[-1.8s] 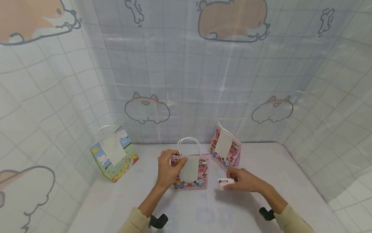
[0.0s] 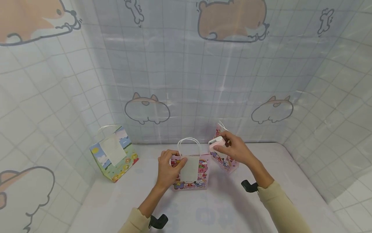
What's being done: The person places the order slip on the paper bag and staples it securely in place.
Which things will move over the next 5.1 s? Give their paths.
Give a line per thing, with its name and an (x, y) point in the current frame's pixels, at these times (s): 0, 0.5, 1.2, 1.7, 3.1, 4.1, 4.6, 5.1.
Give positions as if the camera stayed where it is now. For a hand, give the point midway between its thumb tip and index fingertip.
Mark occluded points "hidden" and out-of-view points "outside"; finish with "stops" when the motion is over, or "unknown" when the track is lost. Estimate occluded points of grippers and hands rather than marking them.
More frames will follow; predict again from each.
small pink and white stapler: (217, 143) (207, 141) (198, 145) (196, 148) (194, 153) stops
right hand: (211, 144) (201, 143) (192, 146) (189, 151) (186, 155) stops

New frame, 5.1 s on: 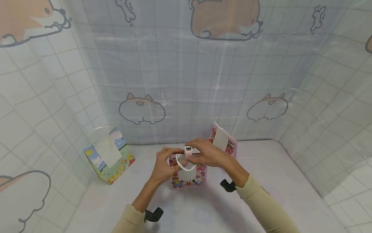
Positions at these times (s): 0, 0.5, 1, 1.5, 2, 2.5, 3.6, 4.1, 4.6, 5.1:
small pink and white stapler: (188, 152) (188, 152) (188, 153) (188, 153) (188, 153) (188, 153) (188, 152) (189, 153) (189, 151) (191, 145)
right hand: (180, 156) (180, 157) (182, 159) (182, 159) (182, 159) (182, 160) (184, 158) (183, 159) (184, 156) (185, 149)

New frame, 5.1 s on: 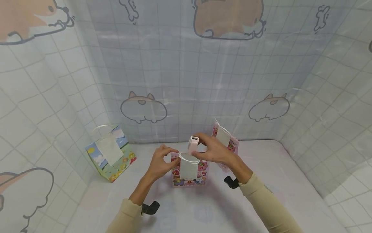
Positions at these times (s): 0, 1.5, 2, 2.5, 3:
pink cartoon paper bag with white order slip: (189, 170) (166, 156) (160, 153) (157, 152) (157, 151)
small pink and white stapler: (193, 144) (204, 156) (205, 174) (207, 185) (209, 185)
left hand: (174, 158) (149, 146) (143, 145) (139, 144) (139, 144)
right hand: (186, 148) (197, 160) (199, 178) (201, 189) (203, 188)

